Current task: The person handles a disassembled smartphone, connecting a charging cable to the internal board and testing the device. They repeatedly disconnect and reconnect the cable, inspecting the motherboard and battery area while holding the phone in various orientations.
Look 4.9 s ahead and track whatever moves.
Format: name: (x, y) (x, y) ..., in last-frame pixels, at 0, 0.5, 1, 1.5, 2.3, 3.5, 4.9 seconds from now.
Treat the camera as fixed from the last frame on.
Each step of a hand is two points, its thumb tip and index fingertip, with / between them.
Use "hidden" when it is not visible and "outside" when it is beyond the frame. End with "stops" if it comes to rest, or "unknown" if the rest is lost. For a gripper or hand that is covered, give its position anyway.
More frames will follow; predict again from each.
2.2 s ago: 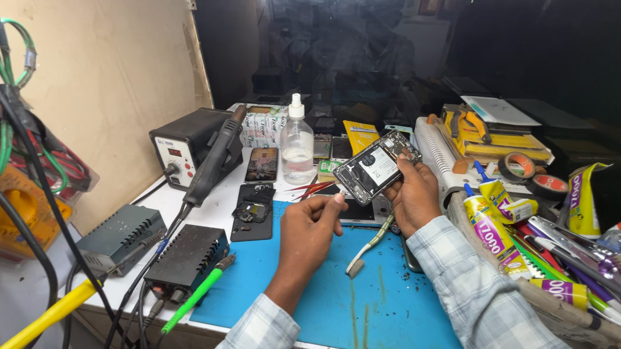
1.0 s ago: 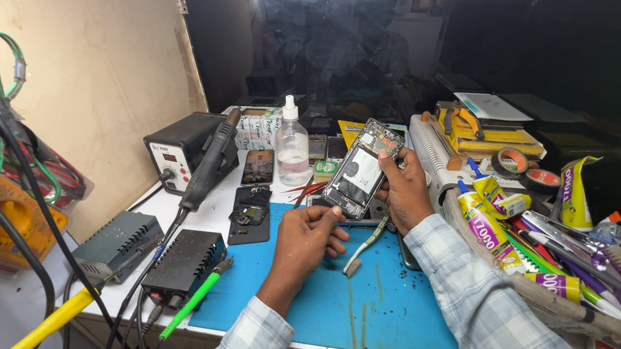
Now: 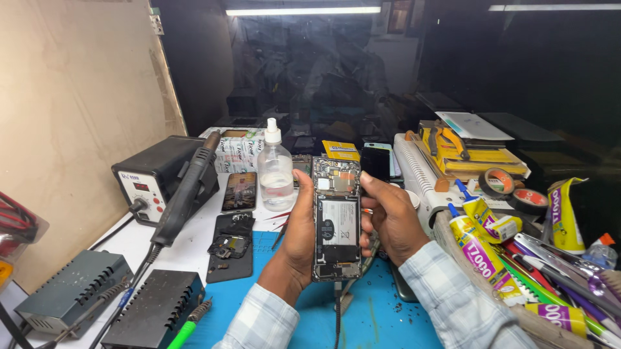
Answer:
disassembled smartphone: (338, 219) (334, 221) (338, 221) (339, 218) (334, 218) (313, 200) (304, 199)
black braided charging cable: (339, 318) (335, 318) (338, 315) (336, 312) (335, 313) (361, 302) (338, 313)
left hand: (291, 171)/(370, 200) (290, 174)/(357, 199) (298, 174)/(363, 195) (301, 172)/(361, 186) (294, 173)/(354, 191) (300, 189)/(299, 189) (319, 188)/(290, 178)
right hand: (368, 175)/(342, 191) (344, 194)/(334, 184) (334, 195)/(338, 187) (331, 195)/(337, 180) (333, 199)/(334, 180) (344, 196)/(334, 205) (319, 225)/(320, 212)

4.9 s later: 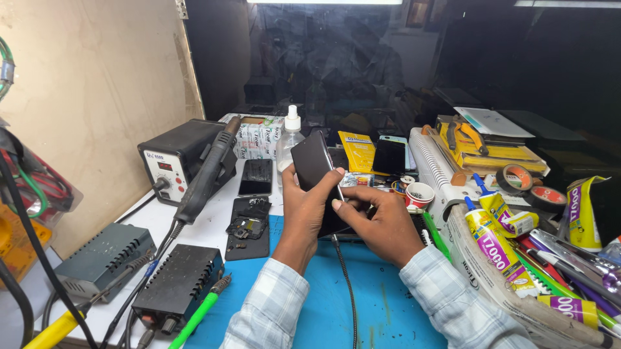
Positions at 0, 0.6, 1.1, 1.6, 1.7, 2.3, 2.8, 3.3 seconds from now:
disassembled smartphone: (322, 182) (324, 185) (342, 192) (349, 195) (349, 196) (349, 195) (350, 196) (340, 188)
black braided charging cable: (350, 292) (343, 297) (341, 299) (340, 301) (340, 302) (338, 303) (340, 305) (347, 307)
left hand: (338, 171)/(308, 162) (342, 176)/(321, 149) (368, 188)/(338, 145) (371, 195)/(332, 149) (370, 198)/(335, 150) (372, 198)/(336, 150) (373, 197)/(336, 148) (363, 183)/(340, 149)
right hand: (336, 208)/(336, 196) (355, 191)/(346, 200) (374, 169)/(360, 168) (376, 165)/(363, 182) (376, 166)/(366, 185) (374, 166)/(365, 183) (377, 168)/(365, 178) (373, 176)/(360, 177)

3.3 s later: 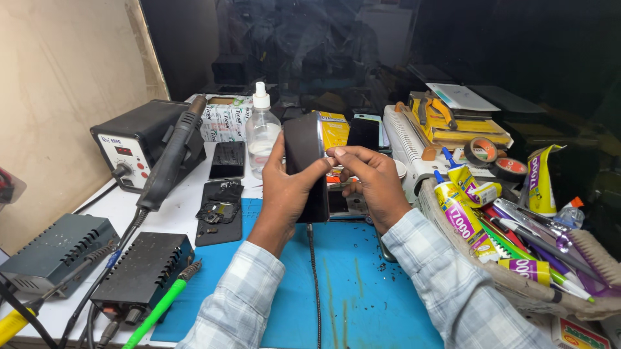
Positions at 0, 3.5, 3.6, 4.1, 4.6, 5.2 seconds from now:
disassembled smartphone: (308, 168) (296, 166) (296, 164) (299, 165) (306, 169) (298, 178)
black braided charging cable: (317, 286) (314, 301) (312, 299) (307, 271) (308, 272) (283, 279)
left hand: (330, 161)/(307, 127) (314, 159)/(298, 129) (316, 159)/(300, 128) (320, 154)/(303, 123) (319, 164)/(303, 129) (284, 144)/(329, 159)

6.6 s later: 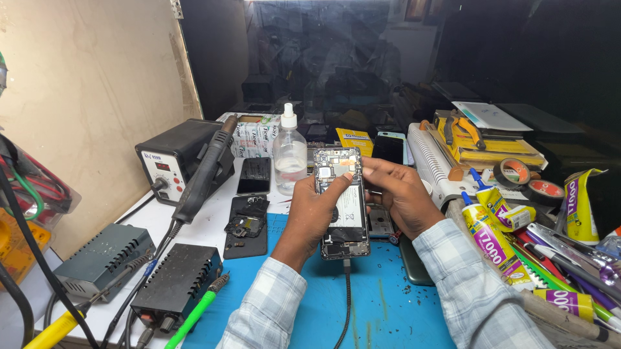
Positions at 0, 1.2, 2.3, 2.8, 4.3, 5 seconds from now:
right hand: (368, 169)/(352, 160) (362, 177)/(366, 160) (364, 177)/(370, 156) (364, 178)/(371, 158) (365, 172)/(374, 153) (367, 171)/(376, 151)

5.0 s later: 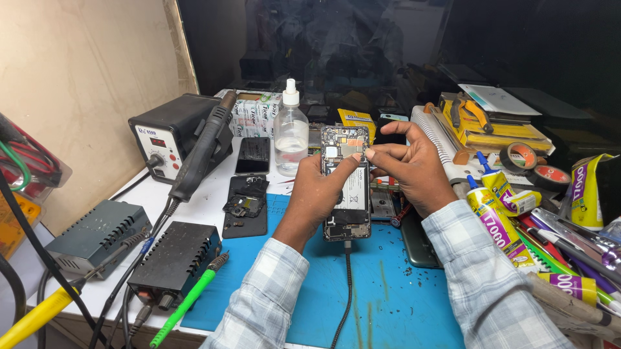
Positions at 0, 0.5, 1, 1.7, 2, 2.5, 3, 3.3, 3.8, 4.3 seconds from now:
disassembled smartphone: (346, 182) (345, 182) (347, 183) (338, 183) (339, 183) (340, 184) (339, 184) (339, 184) (334, 177) (332, 171)
black braided charging cable: (350, 296) (349, 296) (350, 297) (351, 295) (350, 296) (352, 296) (351, 297) (350, 296) (364, 288) (351, 283)
left hand: (357, 158)/(362, 160) (357, 159)/(362, 161) (359, 159)/(363, 161) (347, 151)/(350, 147) (345, 150)/(351, 145) (348, 150)/(353, 145) (347, 151)/(351, 147) (347, 152)/(350, 148) (316, 134)/(337, 138) (297, 134)/(352, 143)
right hand: (372, 153)/(382, 132) (373, 154)/(383, 132) (375, 154)/(384, 132) (363, 152)/(375, 130) (363, 153)/(376, 129) (363, 153)/(378, 129) (363, 155)/(376, 131) (364, 155)/(378, 132) (344, 175)/(347, 158) (350, 164)/(363, 149)

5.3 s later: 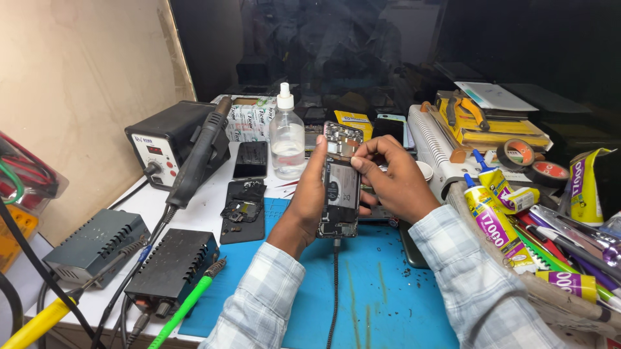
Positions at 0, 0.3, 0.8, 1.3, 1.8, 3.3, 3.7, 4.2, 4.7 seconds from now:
disassembled smartphone: (341, 180) (341, 180) (334, 176) (339, 177) (343, 182) (337, 176) (305, 169) (318, 157) (312, 162)
black braided charging cable: (337, 294) (340, 293) (341, 291) (342, 291) (341, 295) (347, 294) (353, 282) (368, 273) (365, 276)
left hand: (318, 139)/(368, 158) (316, 137)/(366, 155) (302, 137)/(361, 149) (308, 137)/(363, 152) (318, 140)/(367, 166) (306, 136)/(363, 149) (281, 135)/(310, 143) (309, 162)/(296, 141) (328, 153)/(298, 143)
right hand: (357, 161)/(359, 160) (353, 161)/(361, 148) (367, 150)/(368, 144) (356, 155)/(356, 147) (357, 161)/(357, 155) (346, 158)/(350, 143) (340, 166)/(336, 159) (342, 176)/(341, 172) (335, 180)/(333, 173)

